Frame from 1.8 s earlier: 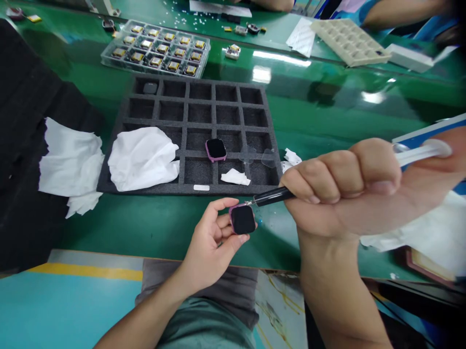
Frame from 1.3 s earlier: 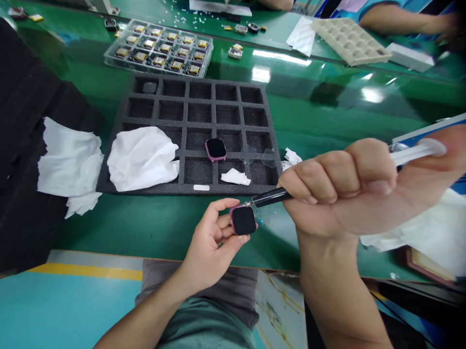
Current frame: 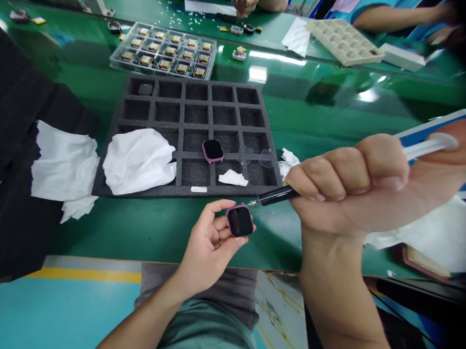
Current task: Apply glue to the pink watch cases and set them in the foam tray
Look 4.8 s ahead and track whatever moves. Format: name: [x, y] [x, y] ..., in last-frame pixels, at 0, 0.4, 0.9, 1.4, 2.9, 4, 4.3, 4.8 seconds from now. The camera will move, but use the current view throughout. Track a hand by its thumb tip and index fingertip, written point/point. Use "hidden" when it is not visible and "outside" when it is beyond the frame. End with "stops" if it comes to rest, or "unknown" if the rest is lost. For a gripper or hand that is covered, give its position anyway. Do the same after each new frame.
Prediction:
right hand: outside/[382, 191] outside/[387, 189] outside/[383, 188] outside/[381, 186] outside/[379, 180] outside/[388, 185] outside/[388, 187] outside/[389, 192]

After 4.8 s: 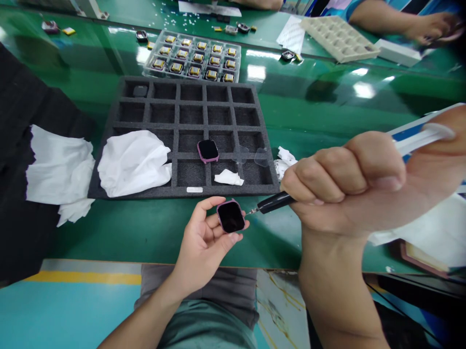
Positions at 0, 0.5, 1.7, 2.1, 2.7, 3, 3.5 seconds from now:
pink watch case with black screen: [231, 216] [230, 216] [230, 215] [231, 215] [231, 219] [230, 230] [230, 231]
black glue syringe with white plunger: [344, 174] [344, 173] [345, 176] [345, 177] [456, 133] [357, 140] [351, 145]
left hand: [242, 232]/[225, 205] [242, 230]/[224, 203] [242, 230]/[224, 203] [242, 230]/[224, 202] [240, 231]/[227, 203] [237, 227]/[232, 213] [240, 227]/[234, 216]
right hand: outside/[379, 189] [457, 126]/[374, 187] outside/[382, 195] [465, 126]/[382, 190] unknown

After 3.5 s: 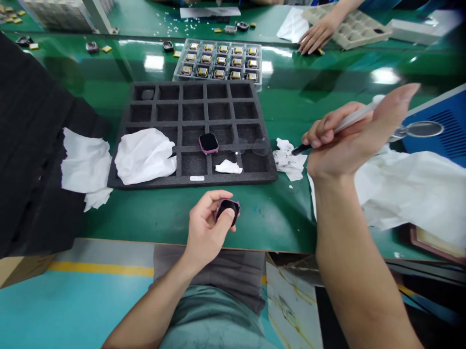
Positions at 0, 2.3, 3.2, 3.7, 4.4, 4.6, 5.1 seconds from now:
pink watch case with black screen: [228, 211] [231, 209] [239, 209] stops
black glue syringe with white plunger: [335, 127] [305, 161] [298, 158] stops
left hand: [236, 207]/[232, 199] [240, 218]/[236, 196] [239, 226]/[239, 194] stops
right hand: outside/[332, 134] [374, 102]/[338, 166] [348, 121]/[327, 170] [349, 118]/[327, 171] [342, 121]/[323, 172] stops

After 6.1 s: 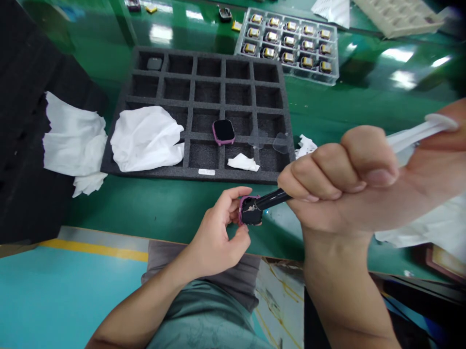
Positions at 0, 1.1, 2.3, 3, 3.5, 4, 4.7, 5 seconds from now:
black glue syringe with white plunger: [345, 165] [337, 168] [356, 170] [414, 122] hidden hidden [343, 172] [340, 174]
left hand: [250, 229]/[253, 194] [249, 229]/[252, 193] [251, 231]/[250, 193] [250, 216]/[252, 203] [249, 221]/[253, 203] [249, 222]/[255, 206] stops

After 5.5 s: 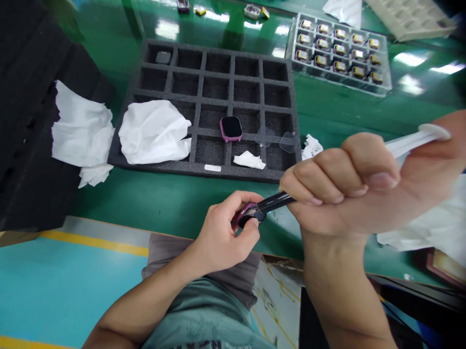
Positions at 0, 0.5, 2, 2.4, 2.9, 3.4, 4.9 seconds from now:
pink watch case with black screen: [250, 214] [250, 214] [252, 215] [255, 216] [257, 214] [202, 95] [221, 91]
black glue syringe with white plunger: [346, 171] [344, 171] [455, 138] outside outside outside outside
left hand: [255, 223]/[263, 206] [255, 222]/[263, 205] [251, 214]/[259, 203] [253, 211]/[258, 201] [263, 211]/[253, 197] [207, 142]/[180, 96] [218, 122]/[234, 97]

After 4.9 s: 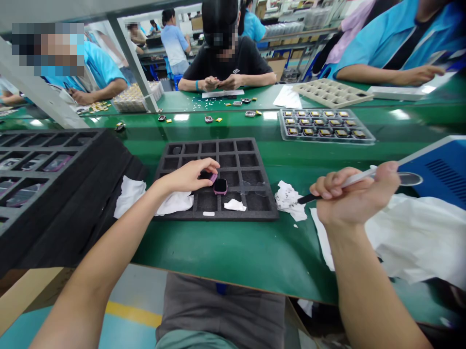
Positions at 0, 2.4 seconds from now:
pink watch case with black screen: [208, 176] [197, 165]
black glue syringe with white plunger: [344, 183] [366, 180]
right hand: [426, 159]/[339, 188] outside/[359, 183]

